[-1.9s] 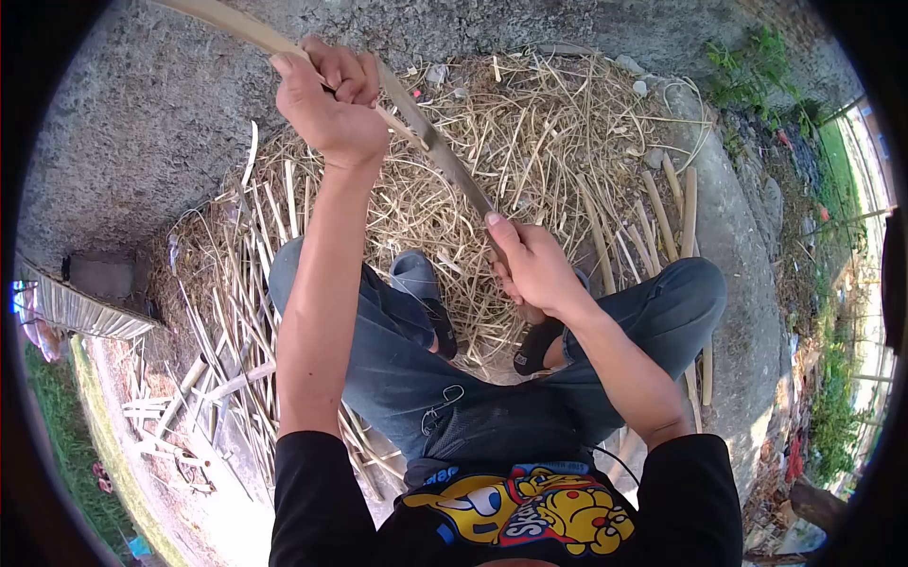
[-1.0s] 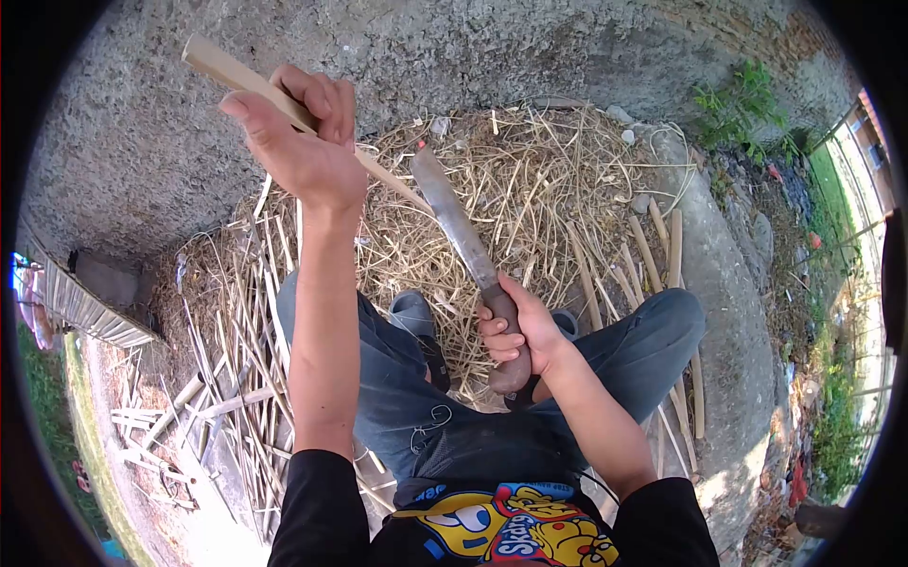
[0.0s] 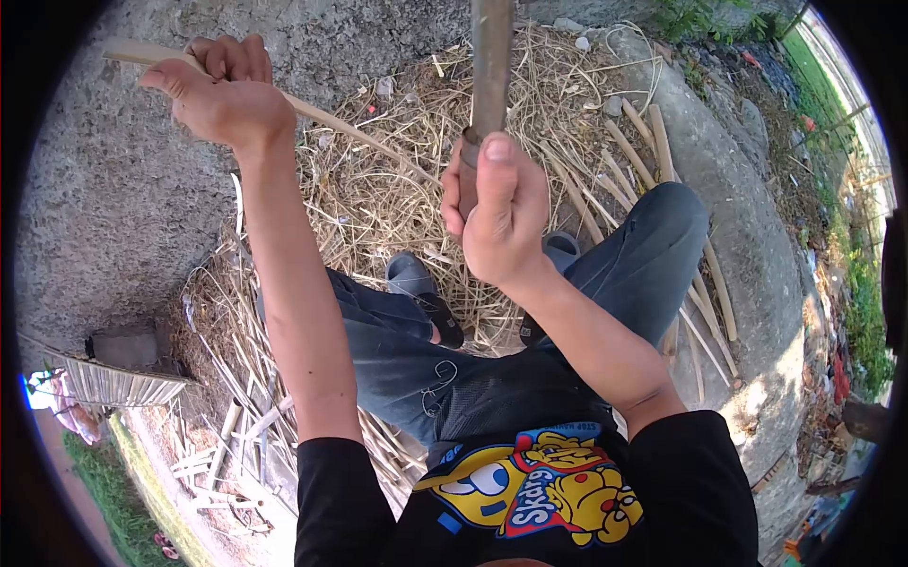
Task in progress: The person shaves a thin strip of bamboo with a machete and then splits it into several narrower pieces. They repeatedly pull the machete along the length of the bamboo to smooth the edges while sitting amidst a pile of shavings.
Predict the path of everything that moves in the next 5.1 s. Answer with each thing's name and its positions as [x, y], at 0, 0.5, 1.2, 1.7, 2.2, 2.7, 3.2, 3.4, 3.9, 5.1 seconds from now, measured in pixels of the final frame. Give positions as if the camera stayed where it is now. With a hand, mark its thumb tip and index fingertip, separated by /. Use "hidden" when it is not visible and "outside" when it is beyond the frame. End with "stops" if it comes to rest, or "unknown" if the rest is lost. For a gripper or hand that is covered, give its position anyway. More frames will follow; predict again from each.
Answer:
machete with wooden handle: [490, 92] [483, 91] [436, 164] [503, 91] [523, 133] [558, 183] [524, 189] [508, 190] [602, 111] [638, 89]
long flat bamboo strip: [298, 106] [289, 113] [298, 103] [315, 84] [292, 127] [277, 193] [243, 239] [224, 224] [327, 39] [430, 228]
left hand: [135, 86]/[212, 70] [120, 108]/[198, 89] [142, 92]/[225, 79] [166, 56]/[241, 59] [170, 125]/[238, 79] [263, 175]/[309, 176] [162, 282]/[225, 243] [167, 254]/[237, 223] [328, 37]/[325, 62] [357, 317]/[350, 311]
right hand: [497, 136]/[452, 169] [481, 133]/[467, 180] [437, 190]/[444, 214] [503, 148]/[498, 191] [533, 179]/[519, 213] [559, 211]/[543, 239] [529, 225]/[520, 251] [496, 242]/[507, 256] [569, 170]/[563, 190] [536, 114]/[562, 121]

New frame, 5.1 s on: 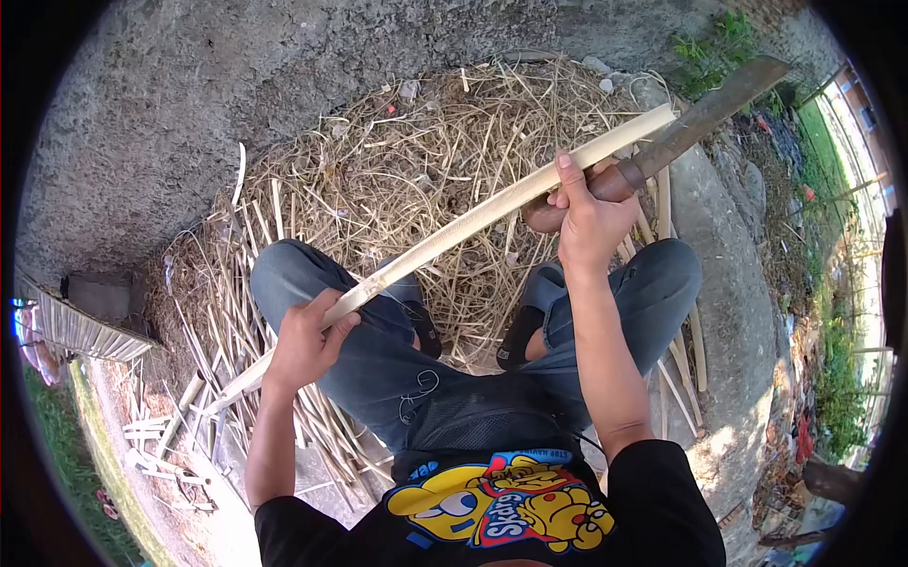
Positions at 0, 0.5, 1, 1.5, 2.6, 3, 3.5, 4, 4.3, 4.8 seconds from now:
machete with wooden handle: [667, 146] [404, 196] [390, 239] [391, 254] [407, 256] [414, 264] stops
long flat bamboo strip: [447, 238] [406, 214] [404, 235] [402, 247] [419, 245] [416, 268] [418, 267] [425, 264] [423, 265] [415, 273]
left hand: [352, 313]/[346, 305] [368, 250]/[367, 268] [377, 263]/[371, 272] [373, 274]/[368, 286] [385, 279]/[381, 289] [392, 285]/[386, 292] stops
right hand: [570, 150]/[591, 161] [457, 261]/[487, 250] [448, 284]/[479, 261] [448, 294]/[474, 258] [459, 290]/[486, 271] [465, 297]/[487, 284] stops

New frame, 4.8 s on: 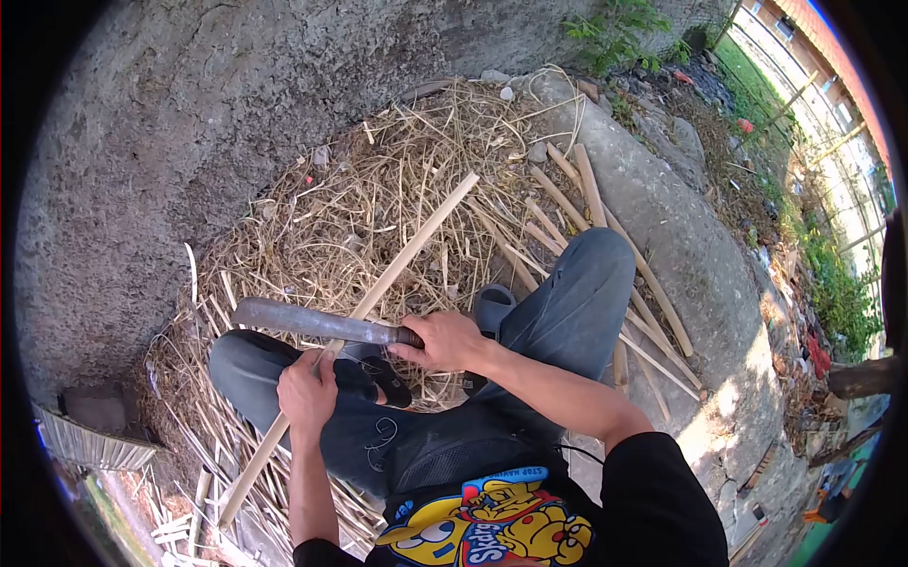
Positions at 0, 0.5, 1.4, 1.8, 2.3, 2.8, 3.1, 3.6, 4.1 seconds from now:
machete with wooden handle: [345, 327] [337, 325] [322, 314] [304, 311] [315, 283] [319, 279] [311, 265] [467, 168] [481, 208]
long flat bamboo strip: [343, 335] [335, 345] [321, 343] [309, 340] [300, 351] [304, 350] [300, 343] [265, 315] [294, 308]
left hand: [326, 354]/[323, 358] [323, 352]/[321, 355] [310, 353]/[309, 356] [293, 355]/[296, 362] [288, 360]/[289, 365] [287, 369]/[290, 374] [275, 386]/[280, 394] [246, 387]/[255, 397] [269, 374]/[275, 385]
right hand: [394, 347]/[417, 330] [391, 349]/[411, 330] [384, 326]/[410, 299] [369, 325]/[395, 294] [368, 302]/[400, 278] [371, 306]/[407, 284] [373, 292]/[408, 268] [475, 189]/[493, 216] [471, 243]/[489, 255]

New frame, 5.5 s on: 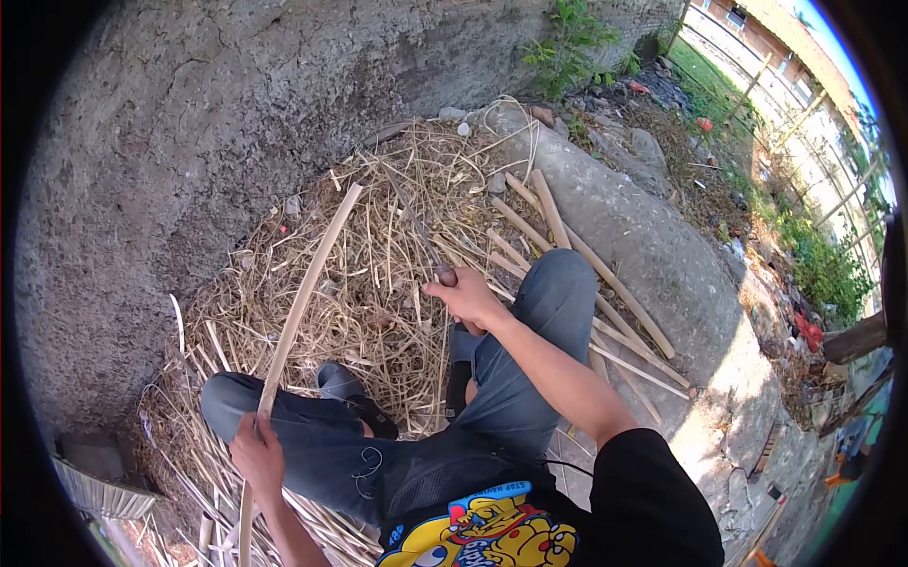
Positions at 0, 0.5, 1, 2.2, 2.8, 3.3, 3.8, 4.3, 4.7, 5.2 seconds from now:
machete with wooden handle: [431, 249] [429, 251] [430, 250] [425, 253] [283, 352] [272, 347] [276, 361] [275, 342] [280, 340] [304, 303]
long flat bamboo strip: [281, 354] [280, 358] [282, 358] [280, 364] [287, 378] [279, 385] [295, 365] [295, 357] [287, 366] [269, 383]
left hand: [260, 408]/[265, 422] [260, 408]/[265, 423] [260, 407]/[264, 419] [262, 406]/[265, 415] [278, 388]/[280, 398] [266, 409]/[265, 413] [275, 402]/[269, 400] [272, 392]/[268, 391] [266, 395]/[264, 398] [247, 411]/[247, 415]
right hand: [426, 285]/[448, 296] [425, 287]/[449, 297] [426, 283]/[448, 296] [426, 283]/[448, 298] [351, 370]/[373, 347] [343, 355]/[369, 329] [345, 371]/[365, 334] [341, 357]/[363, 322] [342, 351]/[365, 317] [353, 334]/[385, 317]

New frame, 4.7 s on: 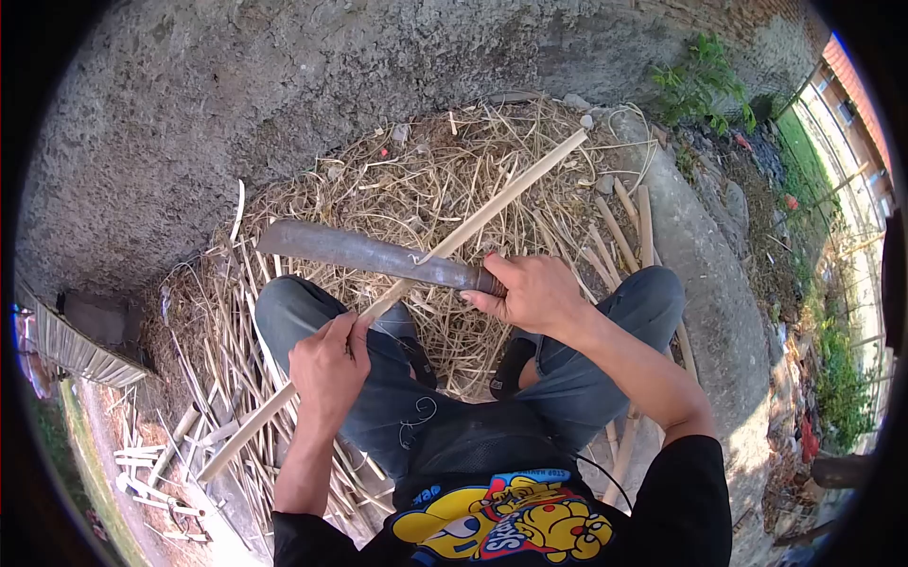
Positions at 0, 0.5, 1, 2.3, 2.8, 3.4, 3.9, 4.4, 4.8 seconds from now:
machete with wooden handle: [397, 261] [433, 231] [520, 178] [347, 255] [358, 289] [463, 161] [535, 122] [353, 266] [451, 159]
long flat bamboo strip: [397, 291] [365, 302] [341, 292] [385, 277] [391, 289] [331, 305] [334, 321] [393, 298] [352, 305]
left hand: [361, 315]/[355, 317] [328, 325]/[323, 329] [289, 341]/[290, 349] [360, 300]/[367, 329] [366, 318]/[370, 347] [303, 351]/[314, 376] [292, 385]/[300, 410] [343, 339]/[347, 353] [310, 366]/[316, 382]
right hand: [468, 293]/[498, 267] [479, 280]/[510, 274] [549, 221]/[571, 239] [415, 294]/[449, 265] [432, 299]/[467, 274] [496, 215]/[517, 240] [547, 156]/[563, 177] [428, 310]/[459, 289] [489, 231]/[518, 220]

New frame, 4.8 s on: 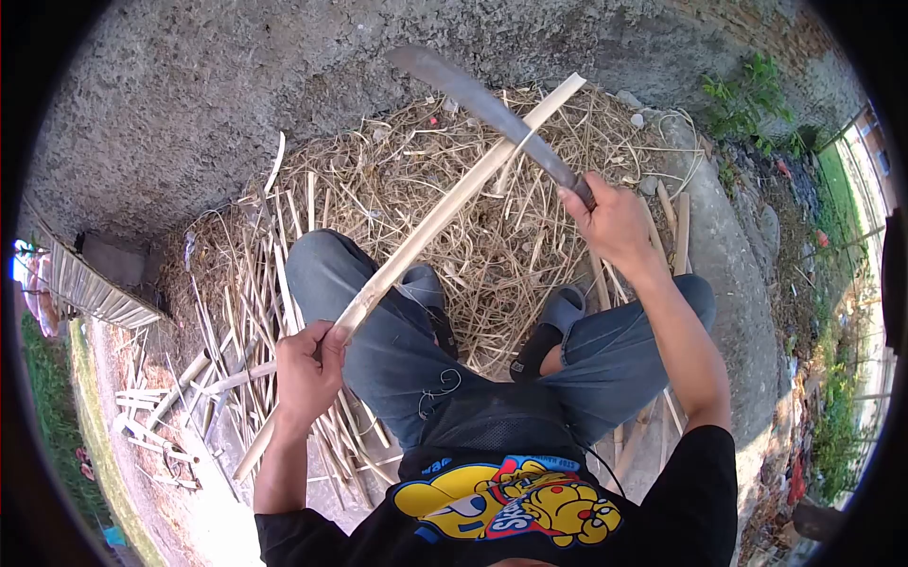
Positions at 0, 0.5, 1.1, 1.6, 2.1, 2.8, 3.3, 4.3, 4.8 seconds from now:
machete with wooden handle: [518, 132] [647, 128] [629, 141] [570, 163] [563, 177] [560, 158] [541, 170] [392, 219] [565, 106]
long flat bamboo strip: [397, 264] [331, 275] [82, 290] [310, 239] [417, 250] [442, 253] [383, 231] [392, 258] [393, 291]
left hand: [344, 322]/[348, 339] [276, 361]/[282, 382] [80, 283]/[87, 266] [297, 236]/[311, 212] [391, 263]/[413, 247] [368, 328]/[370, 335] [351, 294]/[365, 308] [355, 326]/[358, 347] [312, 385]/[313, 400]
right hand: [548, 208]/[575, 203] [650, 156]/[656, 177] [637, 178]/[630, 212] [507, 219]/[512, 198] [493, 175]/[511, 162] [566, 146]/[541, 153] [507, 234]/[518, 242] [451, 244]/[497, 226] [584, 124]/[608, 155]

